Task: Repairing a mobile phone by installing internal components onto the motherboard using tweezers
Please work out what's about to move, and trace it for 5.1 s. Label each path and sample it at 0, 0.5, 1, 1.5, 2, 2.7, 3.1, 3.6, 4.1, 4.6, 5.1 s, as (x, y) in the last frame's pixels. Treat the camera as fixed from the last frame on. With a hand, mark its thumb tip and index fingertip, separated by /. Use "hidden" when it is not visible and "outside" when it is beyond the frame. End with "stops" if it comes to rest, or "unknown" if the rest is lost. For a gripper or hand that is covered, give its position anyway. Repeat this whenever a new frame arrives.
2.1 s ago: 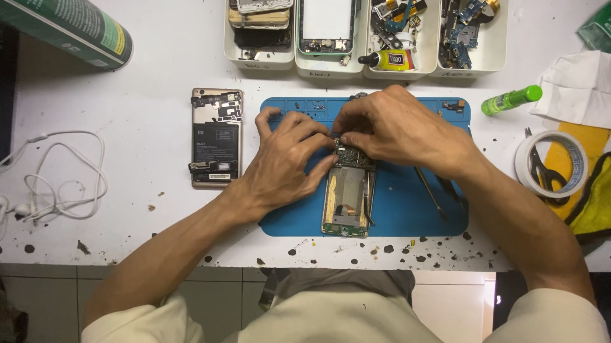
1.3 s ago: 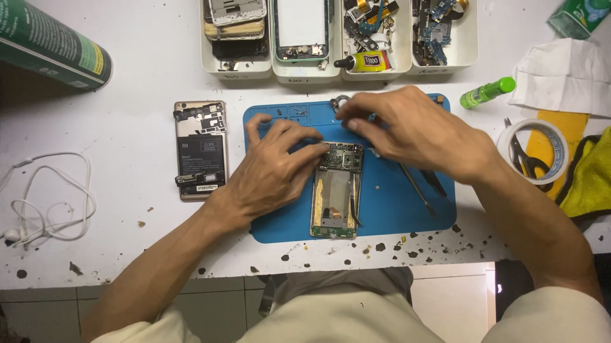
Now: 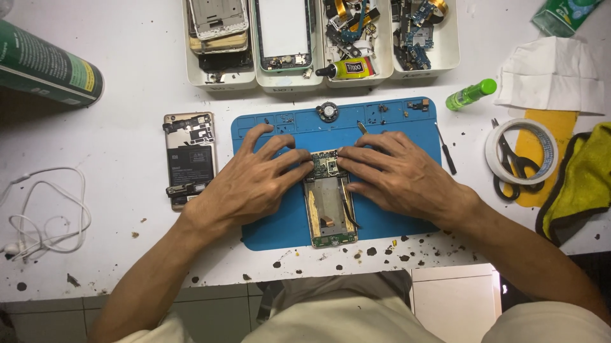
open phone chassis: (330, 199) (330, 199) (330, 199) (330, 199) (329, 202) (329, 200) (330, 203) (330, 203) (324, 221) stops
phone motherboard: (326, 165) (324, 164) (324, 164) (325, 166) (326, 168) (326, 168) (328, 172) (328, 170) (320, 188) (322, 189) (329, 193)
left hand: (288, 169)/(308, 171) (293, 173)/(312, 172) (288, 171)/(313, 172) (298, 170)/(311, 165) (314, 181)/(317, 145) (315, 180)/(317, 148) (312, 184)/(319, 153) (313, 193)/(310, 143) (319, 219)/(289, 184) (319, 219)/(291, 186) (306, 214)/(304, 198)
right hand: (345, 187)/(338, 164) (340, 190)/(336, 164) (339, 199)/(331, 168) (335, 190)/(332, 155) (336, 179)/(335, 157) (333, 179)/(334, 158) (335, 185)/(334, 158) (343, 205)/(343, 148) (334, 212)/(332, 149) (335, 206)/(331, 178) (338, 209)/(337, 184)

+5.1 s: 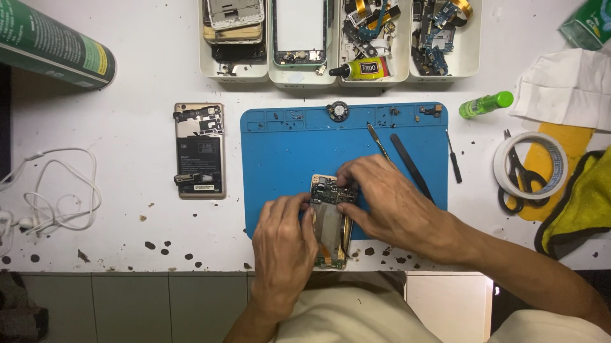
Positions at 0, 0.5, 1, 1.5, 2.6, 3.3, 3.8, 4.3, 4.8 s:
phone motherboard: (333, 193) (335, 192) (336, 196) (336, 197) (335, 195) (338, 190) (337, 190) (330, 183) (329, 180)
left hand: (309, 211)/(308, 196) (318, 206)/(311, 172) (316, 205)/(317, 188) (318, 205)/(317, 190) (319, 205)/(315, 176) (319, 204)/(325, 183) (321, 201)/(325, 182) (318, 191)/(316, 178) (307, 190)/(317, 174)
right hand: (340, 210)/(341, 186) (343, 211)/(343, 186) (353, 197)/(342, 177) (354, 187)/(350, 177) (331, 175)/(329, 170) (334, 172)/(322, 155) (354, 201)/(351, 170) (346, 181)/(344, 157) (344, 176)/(343, 157)

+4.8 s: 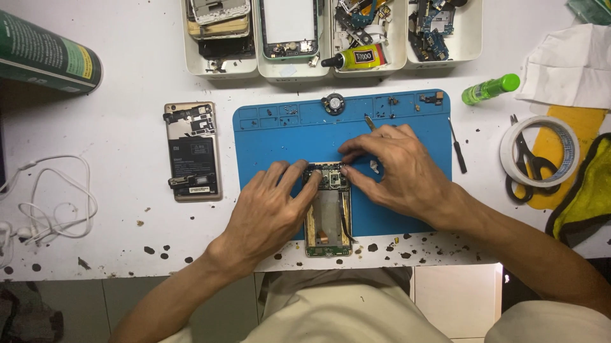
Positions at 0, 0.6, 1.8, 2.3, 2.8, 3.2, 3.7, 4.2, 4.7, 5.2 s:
open phone chassis: (327, 211) (328, 197) stops
phone motherboard: (327, 177) (328, 164) stops
black tweezers: (402, 134) (402, 134) (402, 134) (402, 134) (402, 134) (402, 134) (402, 134) (402, 134) (412, 151) (406, 120)
left hand: (305, 189)/(315, 171) (312, 176)/(317, 164) (314, 178)/(317, 168) (306, 176)/(322, 169) (318, 188)/(336, 168) (320, 176)/(328, 162) (321, 178)/(332, 167) (324, 185)/(336, 169) (320, 180)/(332, 169) (318, 179)/(331, 165)
right hand: (342, 172)/(341, 153) (353, 164)/(345, 163) (355, 167)/(339, 162) (370, 159)/(354, 155) (404, 185)/(421, 174) (364, 175)/(356, 150) (370, 184)/(349, 171) (401, 167)/(405, 149) (414, 166)/(420, 149) (396, 149)/(400, 122)

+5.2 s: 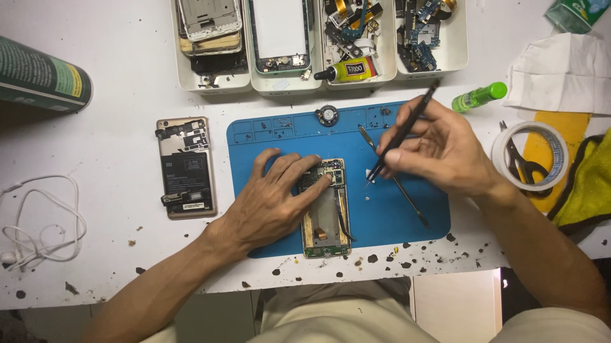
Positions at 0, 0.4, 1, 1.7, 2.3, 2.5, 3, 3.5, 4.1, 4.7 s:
black tweezers: (405, 130) (386, 169) (382, 172) (382, 161) (402, 142) (393, 150) (387, 126) (380, 126) (383, 135) (386, 148)
left hand: (314, 191)/(327, 177) (310, 188)/(324, 178) (310, 189)/(326, 177) (310, 188)/(326, 176) (310, 186)/(326, 175) (308, 189)/(329, 172) (310, 185)/(329, 172) (312, 187)/(329, 172) (313, 186)/(327, 172) (318, 187)/(325, 162)
right hand: (391, 158)/(394, 132) (361, 182)/(357, 170) (355, 182)/(347, 170) (358, 176)/(351, 162) (377, 160)/(370, 145) (365, 165)/(359, 155) (358, 152)/(356, 143) (353, 154)/(349, 145) (355, 162)/(350, 151) (358, 172)/(354, 159)

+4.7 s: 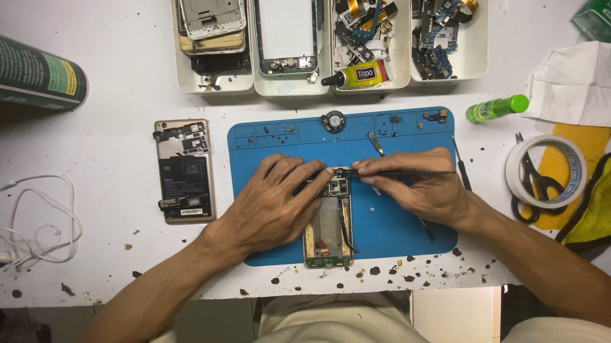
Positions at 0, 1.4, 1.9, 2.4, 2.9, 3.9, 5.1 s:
black tweezers: (399, 172) (402, 181) (399, 184) (400, 185) (400, 192) (401, 168) (400, 173)
right hand: (364, 183)/(361, 170) (366, 193)/(362, 182) (372, 187)/(360, 185) (370, 186)/(359, 185) (369, 189)/(354, 193) (371, 174)/(364, 162) (371, 177)/(362, 170)

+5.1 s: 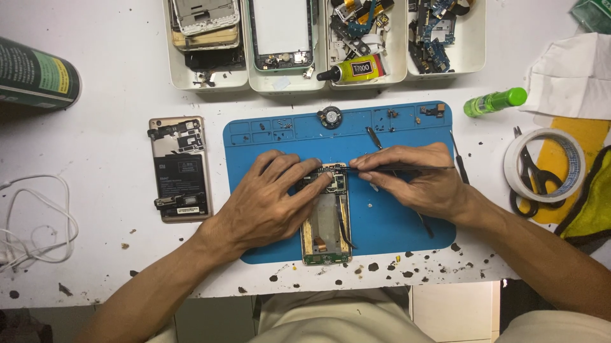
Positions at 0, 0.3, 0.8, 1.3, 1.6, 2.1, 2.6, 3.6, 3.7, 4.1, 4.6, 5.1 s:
black tweezers: (397, 169) (396, 171) (396, 173) (397, 172) (397, 172) (399, 178) (400, 182) (395, 140) (395, 141) (395, 140) (398, 142) (430, 142)
right hand: (369, 173)/(359, 166) (367, 174)/(359, 171) (366, 175)/(359, 174) (366, 172)/(359, 171) (365, 174)/(358, 173) (362, 178)/(355, 178) (361, 179)/(352, 182) (359, 154)/(357, 146) (359, 155)/(357, 145) (360, 155)/(359, 145) (363, 157)/(362, 145) (404, 151)/(398, 133)

